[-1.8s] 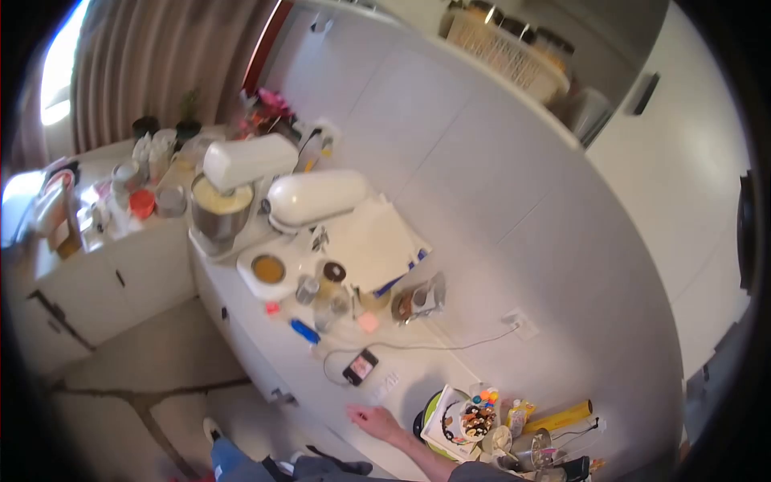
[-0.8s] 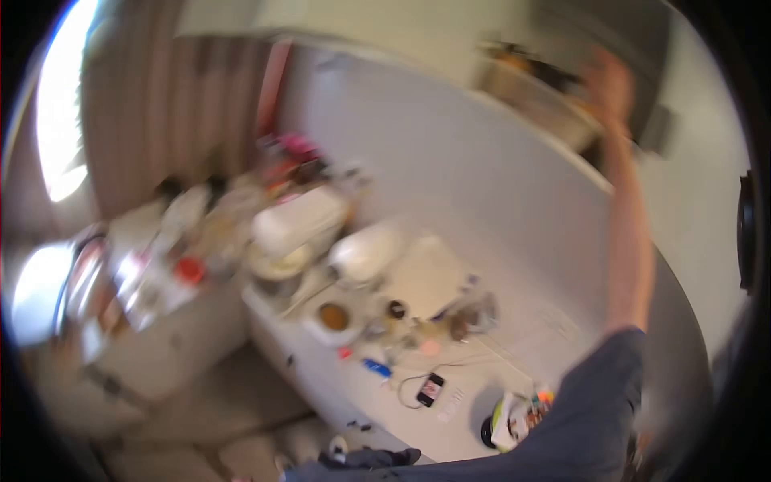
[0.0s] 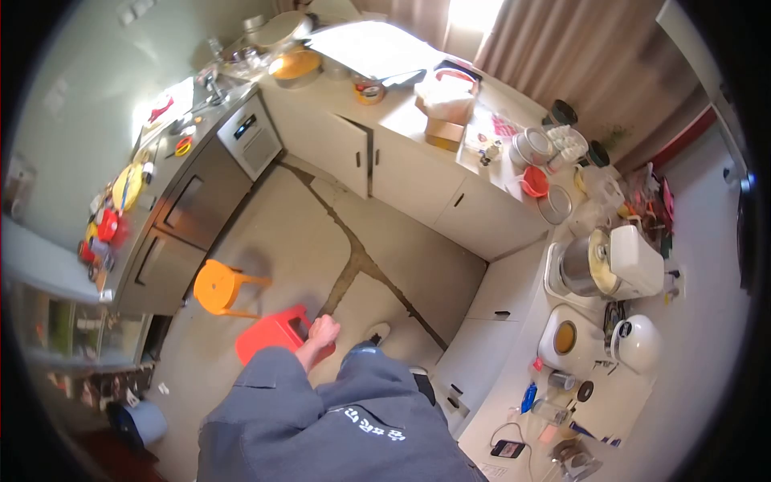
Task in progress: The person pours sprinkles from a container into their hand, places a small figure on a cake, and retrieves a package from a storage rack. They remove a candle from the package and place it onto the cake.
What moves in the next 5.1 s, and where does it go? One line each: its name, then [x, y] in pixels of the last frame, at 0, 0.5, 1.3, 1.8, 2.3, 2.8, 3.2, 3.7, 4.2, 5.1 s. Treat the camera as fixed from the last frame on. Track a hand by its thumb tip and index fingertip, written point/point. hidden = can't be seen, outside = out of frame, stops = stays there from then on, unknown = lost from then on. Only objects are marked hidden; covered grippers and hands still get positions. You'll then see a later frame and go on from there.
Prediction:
round silver jar lid: hidden hidden hidden [239, 44] hidden hidden hidden [255, 43] [253, 45] hidden
left hand: [335, 328]/[334, 335] [311, 317]/[315, 313] [248, 301]/[252, 304] [224, 141]/[226, 144] [244, 50]/[250, 46] [251, 56]/[255, 53] [255, 54]/[256, 49] [259, 44]/[254, 51] [253, 51]/[253, 52] [254, 62]/[255, 64]

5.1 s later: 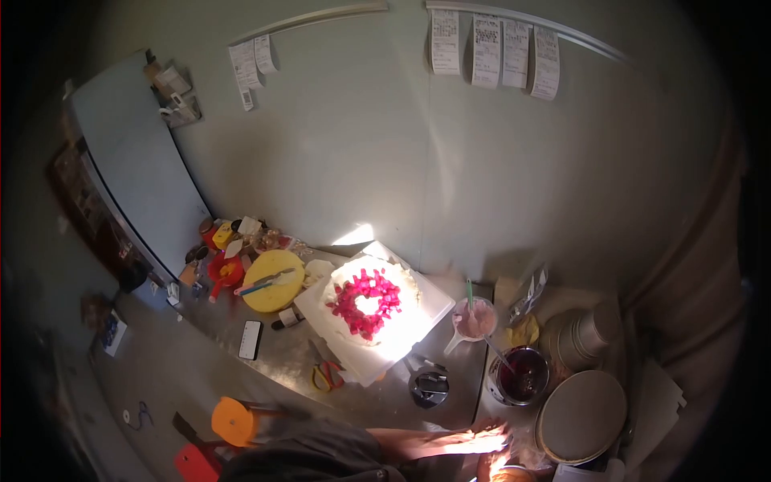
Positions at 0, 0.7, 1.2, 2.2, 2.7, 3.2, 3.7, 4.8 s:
small clear sprinkle jar: hidden hidden [521, 452] [499, 434] [494, 428] [492, 432] [491, 433] [511, 437]
round silver jar lid: hidden [484, 427] [482, 401] stops
handful of colorful sprinkles: hidden hidden hidden hidden [482, 421] hidden hidden [454, 425]
left hand: [494, 436]/[499, 428] [493, 420]/[492, 427] [469, 413]/[472, 409] [495, 397]/[516, 404] [489, 392]/[509, 402] [499, 397]/[508, 409] [497, 400]/[504, 414] [463, 397]/[479, 414]
right hand: [510, 417]/[525, 410] [516, 421]/[531, 412] [506, 454]/[526, 444] [508, 440]/[516, 420] [499, 438]/[512, 419] [490, 440]/[506, 423] [482, 439]/[504, 426] [498, 442]/[518, 438]

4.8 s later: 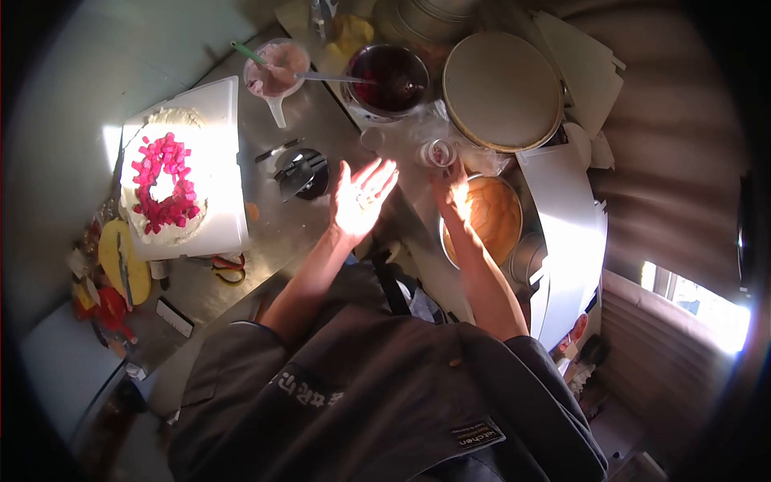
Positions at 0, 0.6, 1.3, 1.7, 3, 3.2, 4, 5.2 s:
handful of colorful sprinkles: [363, 199] hidden hidden hidden outside outside hidden hidden
left hand: [340, 163]/[378, 162] [448, 199]/[474, 214] [469, 398]/[463, 402] [428, 459]/[418, 460] outside outside stops
right hand: [430, 171]/[447, 151] [443, 251]/[449, 238] [447, 412]/[451, 411] [416, 465]/[419, 464] outside outside stops

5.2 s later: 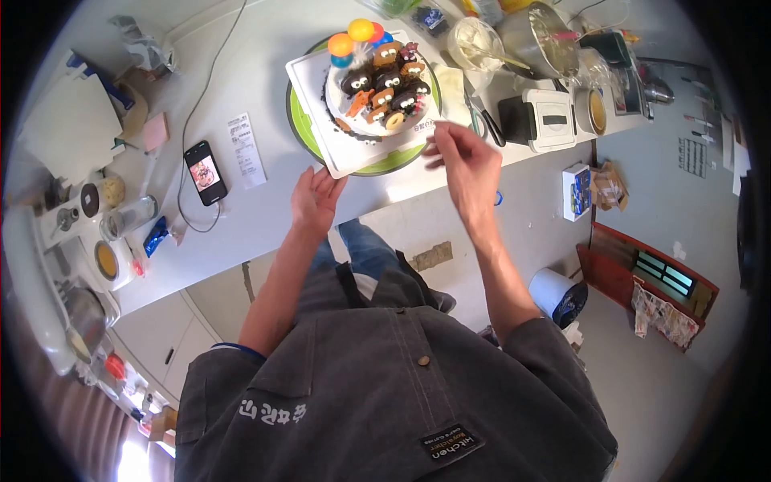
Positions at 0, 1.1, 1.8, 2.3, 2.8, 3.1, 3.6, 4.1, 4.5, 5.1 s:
handful of colorful sprinkles: hidden [473, 156] hidden hidden [438, 117] hidden hidden hidden hidden [457, 92]
left hand: [310, 169]/[324, 173] [272, 176]/[295, 167] [302, 168]/[325, 165] [313, 170]/[338, 168] [322, 173]/[347, 171] [321, 174]/[347, 169] [327, 202]/[356, 197] [414, 234]/[423, 205] [427, 238]/[448, 217] [333, 200]/[341, 190]
right hand: [440, 130]/[432, 129] [502, 148]/[474, 122] [486, 95]/[458, 75] [489, 100]/[467, 77] [467, 101]/[464, 74] [469, 103]/[467, 74] [406, 193]/[384, 189] [403, 193]/[375, 197] [426, 177]/[405, 181] [490, 70]/[456, 55]

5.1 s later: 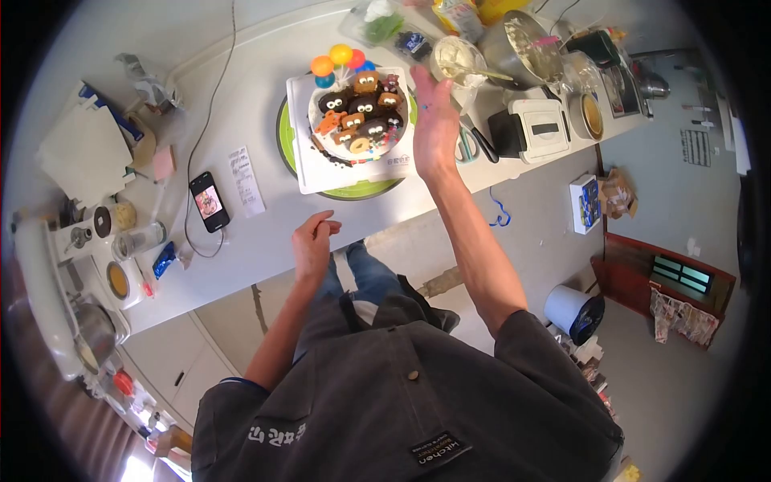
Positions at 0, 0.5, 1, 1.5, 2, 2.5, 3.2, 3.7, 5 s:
left hand: [323, 223]/[332, 214] [317, 198]/[325, 190] [314, 211]/[322, 204] [305, 356]/[312, 357] [364, 390]/[370, 389] [354, 418]/[356, 416] [336, 439]/[334, 435] [353, 454]/[350, 452] outside
right hand: [452, 81]/[424, 73] [449, 102]/[452, 93] [445, 180]/[442, 176] [375, 257]/[370, 254] [318, 368]/[317, 363] [300, 450]/[298, 445] [257, 468]/[255, 464] outside outside

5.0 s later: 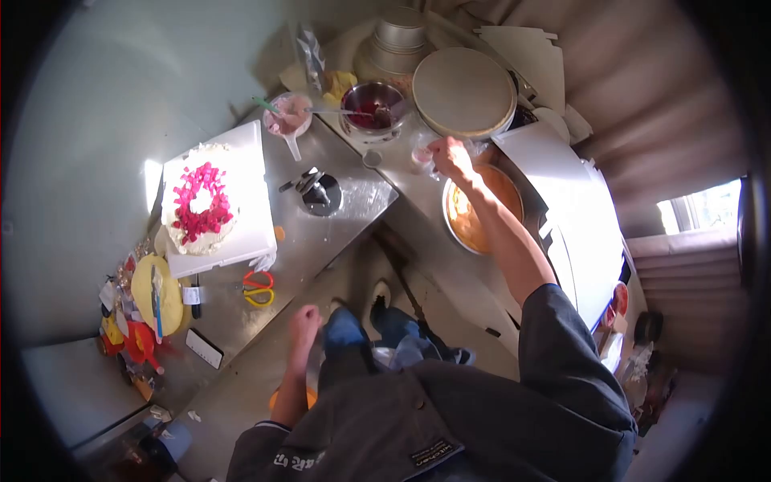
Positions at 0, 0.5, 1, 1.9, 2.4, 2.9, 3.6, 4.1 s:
small clear sprinkle jar: [423, 153] [425, 169] [417, 159] hidden hidden hidden hidden hidden
left hand: [317, 311]/[319, 313] [414, 187]/[407, 161] [421, 154]/[420, 136] [455, 334]/[463, 328] [495, 426]/[492, 426] outside outside outside
right hand: [436, 148]/[430, 150] [418, 157]/[419, 162] [422, 152]/[421, 148] [487, 452]/[488, 444] outside outside outside outside

